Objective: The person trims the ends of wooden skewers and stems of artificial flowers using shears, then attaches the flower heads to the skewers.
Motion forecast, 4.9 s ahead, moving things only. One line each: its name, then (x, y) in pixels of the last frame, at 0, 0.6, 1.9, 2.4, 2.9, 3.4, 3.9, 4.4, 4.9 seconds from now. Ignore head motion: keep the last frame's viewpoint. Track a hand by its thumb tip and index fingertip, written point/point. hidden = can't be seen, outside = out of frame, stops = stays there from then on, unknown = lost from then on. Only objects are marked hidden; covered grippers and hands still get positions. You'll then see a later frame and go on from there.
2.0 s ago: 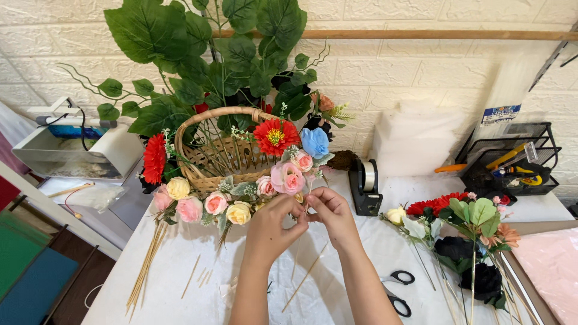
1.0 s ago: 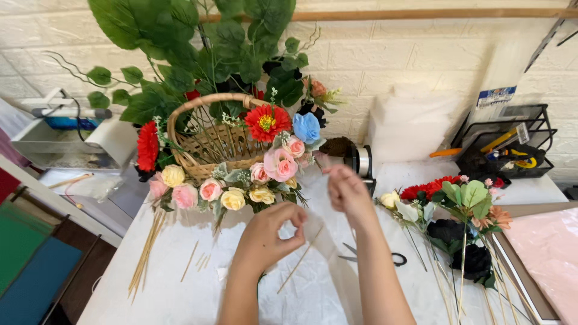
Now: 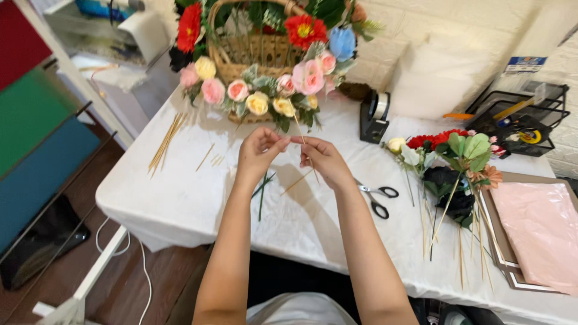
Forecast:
long wooden skewer: (305, 147) (299, 167) (290, 163) (288, 172) (281, 133) (169, 127) (173, 127) hidden hidden
long wooden skewer: (301, 179) (301, 179) (301, 179) (301, 179) (301, 179) (301, 179) (301, 179) (305, 182) (325, 168)
left hand: (286, 140)/(278, 141) (289, 192)/(288, 185) (237, 194)/(235, 191) (248, 168)/(238, 174) (266, 159)/(265, 152) (162, 143)/(163, 141) (173, 140)/(174, 137) (282, 178)/(284, 175) (316, 178)/(316, 171)
right hand: (302, 145)/(292, 140) (306, 153)/(306, 151) (289, 159)/(289, 164) (291, 161)/(289, 161) (288, 150)/(286, 144) (307, 156)/(303, 154) (305, 162)/(302, 160) (326, 177)/(319, 165) (332, 167)/(330, 165)

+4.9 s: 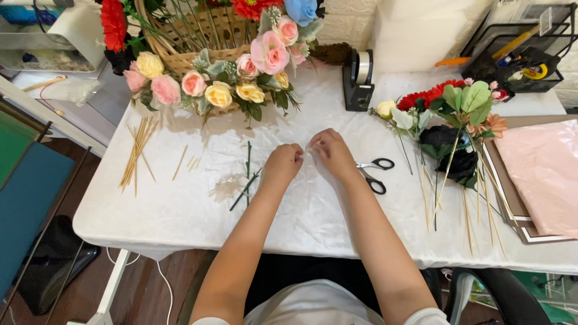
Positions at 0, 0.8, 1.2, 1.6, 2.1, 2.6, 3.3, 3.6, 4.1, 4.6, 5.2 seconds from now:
long wooden skewer: (309, 149) (338, 137) (346, 142) (343, 151) (340, 150) (371, 154) (366, 147) (363, 145) (354, 151) (344, 167) (361, 183)
left hand: (300, 162)/(300, 154) (341, 149)/(334, 145) (353, 118)/(350, 118) (349, 122)/(351, 127) (338, 117)/(341, 124) (323, 132)/(321, 126) (357, 123)/(358, 117) (360, 119)/(355, 114) (348, 120)/(354, 120) (340, 127)/(345, 132) (357, 136)/(355, 136)
right hand: (315, 148)/(312, 146) (336, 135)/(335, 133) (344, 135)/(343, 134) (342, 142)/(340, 140) (335, 141)/(332, 140) (361, 141)/(357, 138) (362, 143)/(360, 138) (357, 142)/(357, 137) (349, 144)/(348, 142) (344, 157)/(338, 158) (354, 158)/(352, 155)

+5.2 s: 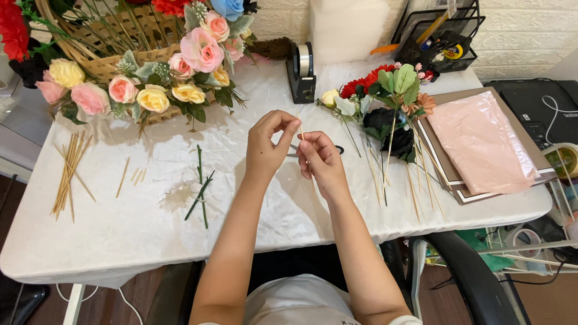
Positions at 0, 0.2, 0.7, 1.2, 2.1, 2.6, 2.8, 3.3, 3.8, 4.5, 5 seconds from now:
long wooden skewer: (309, 165) (313, 164) (306, 144) (302, 120) (300, 148) (293, 153) (292, 153) (283, 159) (286, 157) (252, 152) (281, 78)
left hand: (298, 121)/(297, 121) (300, 122)/(301, 128) (288, 112)/(288, 115) (290, 95)/(279, 97) (278, 145)/(276, 141) (275, 159)/(277, 151) (271, 152)/(271, 145) (268, 174)/(262, 163) (229, 170)/(230, 165) (177, 177)/(177, 183) (224, 145)/(233, 131)
right hand: (301, 144)/(298, 140) (305, 139)/(303, 135) (297, 121)/(294, 123) (288, 104)/(288, 106) (288, 117)/(284, 119) (289, 122)/(285, 123) (291, 123)/(287, 123) (279, 128)/(275, 127) (284, 127)/(279, 127) (254, 131)/(249, 132) (269, 131)/(277, 132)

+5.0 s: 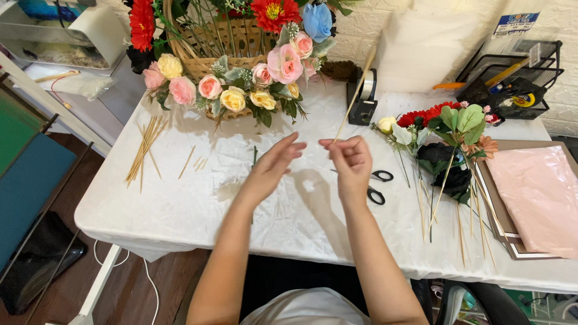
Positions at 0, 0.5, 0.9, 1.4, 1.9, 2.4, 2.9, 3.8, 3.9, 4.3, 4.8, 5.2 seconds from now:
long wooden skewer: (354, 97) (280, 111) (144, 139) (144, 141) hidden hidden hidden hidden hidden hidden hidden hidden
short wooden skewer piece: (187, 162) (187, 162) (187, 162) (187, 162) (192, 156) (226, 163) (310, 164) (339, 113) (338, 113) (333, 113) stops
black-handled scissors: (368, 182) (368, 182) (368, 182) (368, 182) (368, 182) (368, 182) (363, 176) (357, 150) (356, 151) (352, 155) (347, 156) (348, 158)
left hand: (290, 149)/(298, 138) (284, 135)/(287, 122) (141, 166)/(138, 159) (140, 164)/(139, 160) (192, 163)/(187, 158) (226, 160)/(231, 156) (310, 167)/(321, 156) (340, 122)/(339, 115) (340, 120)/(339, 115) (333, 122)/(332, 114) stops
right hand: (331, 144)/(339, 146) (297, 160)/(294, 152) (268, 169)/(261, 165) (248, 164)/(226, 168) (234, 160)/(222, 163) (356, 168)/(351, 159) (374, 192)/(373, 172) (342, 170)/(355, 146) (341, 172)/(354, 147) (341, 174)/(350, 151) stops

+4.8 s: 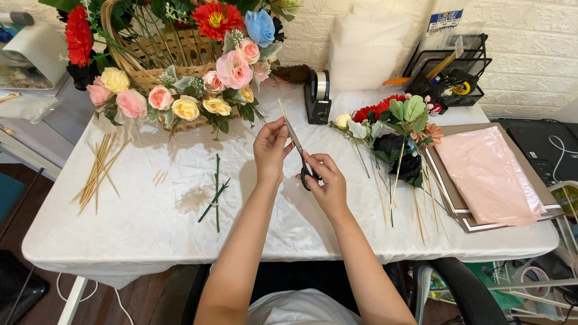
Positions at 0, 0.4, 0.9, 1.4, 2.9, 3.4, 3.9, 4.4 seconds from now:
short wooden skewer piece: (284, 118) (287, 120) (294, 124) (298, 125) (302, 137) (305, 144) (305, 146) (302, 159)
black-handled scissors: (302, 157) (304, 157) (309, 159) stops
left hand: (286, 128)/(284, 119) (289, 129)/(287, 121) (295, 134)/(294, 126) (298, 135)/(297, 127) (301, 142)/(300, 133) (304, 146)/(303, 137) (303, 148)/(302, 140) (300, 156)/(300, 148)
right hand: (299, 174)/(303, 154) (303, 176)/(305, 156) (304, 176)/(309, 155) (306, 175)/(311, 155) (306, 175)/(312, 152) (309, 175)/(314, 153) (311, 177)/(313, 155) (311, 179)/(313, 157)

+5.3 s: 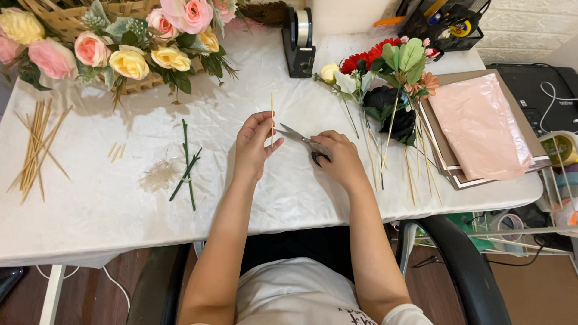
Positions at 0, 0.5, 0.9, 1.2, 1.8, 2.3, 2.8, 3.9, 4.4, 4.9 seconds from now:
short wooden skewer piece: (272, 122) (259, 126) (252, 132) (249, 137) (222, 133) (135, 167) (127, 160) (288, 114) (283, 124) (271, 122)
left hand: (272, 123)/(273, 114) (258, 125)/(260, 119) (250, 130)/(258, 122) (252, 130)/(260, 132) (234, 123)/(232, 121) (153, 180)/(151, 176) (148, 165)/(142, 164) (286, 119)/(286, 117) (283, 125)/(282, 121) (279, 114)/(279, 113)
right hand: (320, 158)/(312, 138) (304, 137)/(301, 129) (301, 134)/(302, 134) (287, 133)/(288, 134) (271, 136)/(269, 135) (269, 144)/(265, 144) (272, 144)/(268, 143) (284, 110)/(285, 107) (281, 115)/(282, 114) (284, 116)/(278, 111)

